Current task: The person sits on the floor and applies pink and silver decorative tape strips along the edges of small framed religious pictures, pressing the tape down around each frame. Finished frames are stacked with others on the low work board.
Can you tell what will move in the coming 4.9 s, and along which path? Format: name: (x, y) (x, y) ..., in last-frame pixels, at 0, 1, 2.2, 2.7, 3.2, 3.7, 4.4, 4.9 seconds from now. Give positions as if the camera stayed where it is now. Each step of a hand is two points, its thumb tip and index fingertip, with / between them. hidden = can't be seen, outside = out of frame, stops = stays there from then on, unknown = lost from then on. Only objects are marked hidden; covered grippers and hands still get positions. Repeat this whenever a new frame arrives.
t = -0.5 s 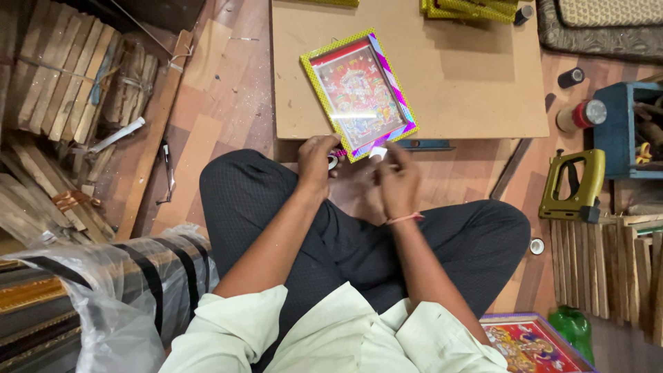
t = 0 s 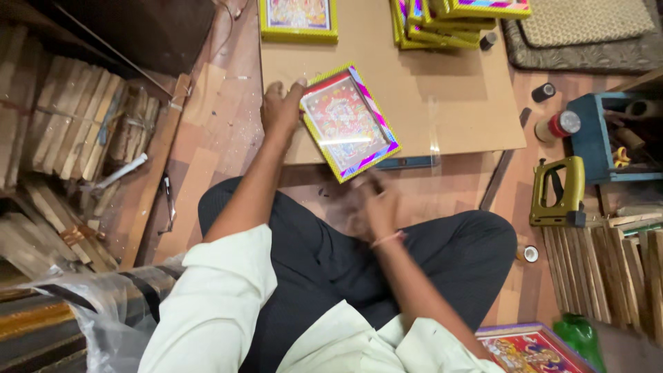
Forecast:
pink and silver tape roll: (333, 186) (352, 190) (315, 181) stops
left hand: (305, 81)/(285, 86) (365, 196)/(345, 155) (333, 175)/(318, 188) (331, 179)/(316, 182) (331, 178)/(316, 177) stops
right hand: (359, 181)/(365, 169) (374, 186)/(366, 180) (414, 134)/(414, 136) (413, 137)/(413, 138) (412, 136)/(413, 138) (411, 135)/(420, 130) stops

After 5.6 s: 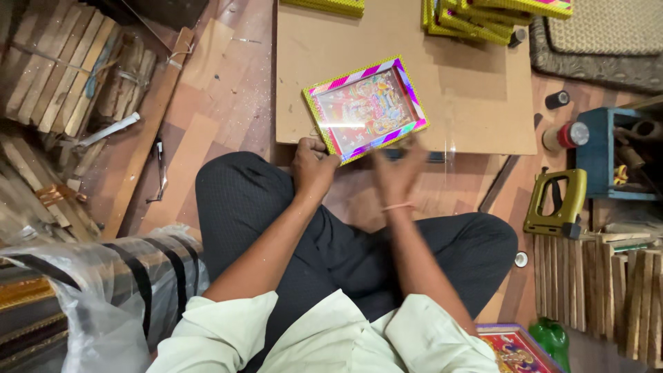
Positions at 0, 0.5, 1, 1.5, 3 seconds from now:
left hand: (338, 155)/(322, 146) (337, 156)/(321, 147) (333, 153)/(328, 150) (335, 153)/(329, 149) (324, 75)/(312, 83)
right hand: (372, 147)/(410, 132) (437, 146)/(451, 139) (349, 168)/(352, 147) (349, 169)/(351, 148) (359, 165)/(363, 153)

